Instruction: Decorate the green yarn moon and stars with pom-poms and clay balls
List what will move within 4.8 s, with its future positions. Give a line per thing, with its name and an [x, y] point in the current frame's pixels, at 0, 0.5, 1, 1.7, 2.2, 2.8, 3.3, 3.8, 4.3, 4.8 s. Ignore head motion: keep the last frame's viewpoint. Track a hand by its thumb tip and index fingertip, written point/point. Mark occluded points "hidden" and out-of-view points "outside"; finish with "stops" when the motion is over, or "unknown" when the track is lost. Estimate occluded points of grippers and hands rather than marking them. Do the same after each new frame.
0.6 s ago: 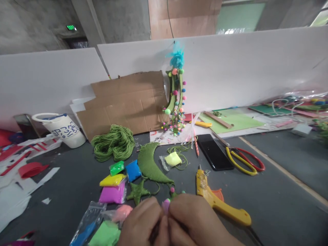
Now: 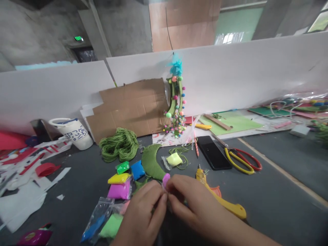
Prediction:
lump of purple clay: [166, 180] [163, 170] [162, 173] [162, 169] [159, 165] [157, 168] [159, 170] [160, 171] [162, 166] [162, 167]
clear plastic clay wrapper: [166, 184] [164, 179] [162, 174] [171, 167] [167, 162] [164, 164] [164, 168] [165, 169] [167, 165] [166, 167]
left hand: [165, 198]/[165, 212] [163, 173]/[161, 187] [158, 176]/[162, 178] [168, 176]/[160, 161] [155, 163]/[157, 159] [156, 163]/[153, 167] [157, 164]/[153, 170] [159, 165]/[155, 168] [161, 166]/[153, 169] [158, 164]/[153, 169]
right hand: [171, 198]/[171, 202] [169, 172]/[173, 182] [169, 177]/[163, 170] [176, 163]/[179, 155] [176, 159]/[170, 161] [172, 164]/[164, 162] [175, 163]/[162, 164] [167, 175]/[164, 175] [173, 164]/[172, 167] [170, 169]/[167, 167]

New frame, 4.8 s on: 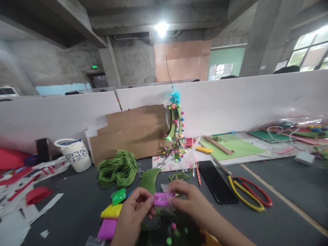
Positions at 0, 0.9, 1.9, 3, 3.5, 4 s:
clear plastic clay wrapper: [166, 199] [164, 209] hidden [159, 215] [162, 207] [160, 213]
left hand: [157, 196]/[152, 201] [161, 213]/[163, 218] [161, 217]/[159, 229] [154, 203]/[150, 204] [150, 200]/[147, 210] [154, 196]/[152, 199]
right hand: [170, 201]/[167, 199] [169, 209]/[166, 208] [166, 214]/[166, 221] [167, 209]/[166, 208] [174, 193]/[175, 203] [168, 200]/[165, 202]

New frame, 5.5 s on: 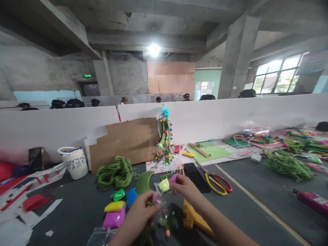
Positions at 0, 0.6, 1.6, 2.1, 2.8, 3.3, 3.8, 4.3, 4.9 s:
green yarn star with colored balls: [170, 223] [170, 223] [170, 223] [170, 223] hidden hidden [180, 219] stops
lump of purple clay: [173, 180] [190, 196] [151, 214] [133, 206] [121, 212] hidden hidden hidden [129, 193]
yellow hot glue gun: [193, 218] [193, 218] [193, 218] [191, 214] [194, 210] stops
green yarn crescent moon: [143, 184] [143, 184] [143, 184] [143, 184] [143, 184] [143, 184] [143, 184] [144, 187] [145, 175]
yellow clay packet: [115, 206] [115, 206] [115, 206] [115, 206] [115, 206] [115, 206] [115, 206] [106, 205] [108, 205]
left hand: [162, 205]/[159, 200] outside unknown
right hand: [170, 185]/[172, 186] [189, 210]/[191, 210] [162, 223]/[156, 214] [201, 220]/[191, 215] [148, 242]/[149, 235] [166, 231]/[165, 231] [156, 241]/[155, 237] [156, 197]/[153, 198] [176, 182]/[172, 182]

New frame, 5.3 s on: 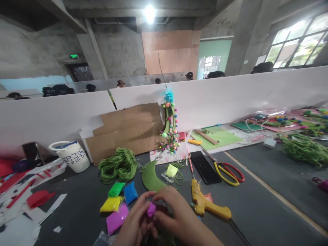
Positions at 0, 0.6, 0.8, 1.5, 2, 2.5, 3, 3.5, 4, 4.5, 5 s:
lump of purple clay: [151, 210] [153, 208] [153, 209] [150, 208] [146, 196] [149, 192] [137, 190] stops
left hand: [152, 200]/[155, 194] [159, 206]/[155, 208] [157, 204]/[154, 206] [157, 203]/[153, 204] [149, 195]/[149, 190] [148, 189]/[158, 186] [135, 188]/[144, 177] [133, 187]/[142, 175] [133, 188]/[143, 176] stops
right hand: [159, 213]/[154, 204] [156, 211]/[157, 214] [156, 213]/[155, 209] [156, 209]/[157, 213] [159, 204]/[158, 204] unknown

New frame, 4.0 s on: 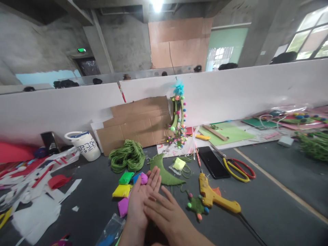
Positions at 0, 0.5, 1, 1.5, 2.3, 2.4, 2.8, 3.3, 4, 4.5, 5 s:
lump of purple clay: [143, 178] [145, 179] [145, 179] [145, 180] [149, 180] [148, 180] [149, 180] [149, 180] [150, 180] [153, 182] [142, 179]
left hand: [143, 177]/[152, 166] [141, 177]/[152, 168] [141, 177]/[150, 168] [142, 177]/[153, 171] [149, 178]/[157, 169] [149, 178]/[156, 171] [150, 177]/[156, 174] [147, 177]/[154, 167] [150, 178]/[160, 171] [154, 178]/[161, 178] [142, 175]/[147, 176]
right hand: outside/[143, 205] [148, 233]/[144, 202] [147, 227]/[142, 203] [146, 232]/[143, 205] [156, 218]/[151, 192] [156, 221]/[151, 194] [149, 234]/[147, 203] [147, 242]/[144, 202] [152, 215]/[147, 202] [161, 201]/[159, 204] [171, 174]/[167, 175]

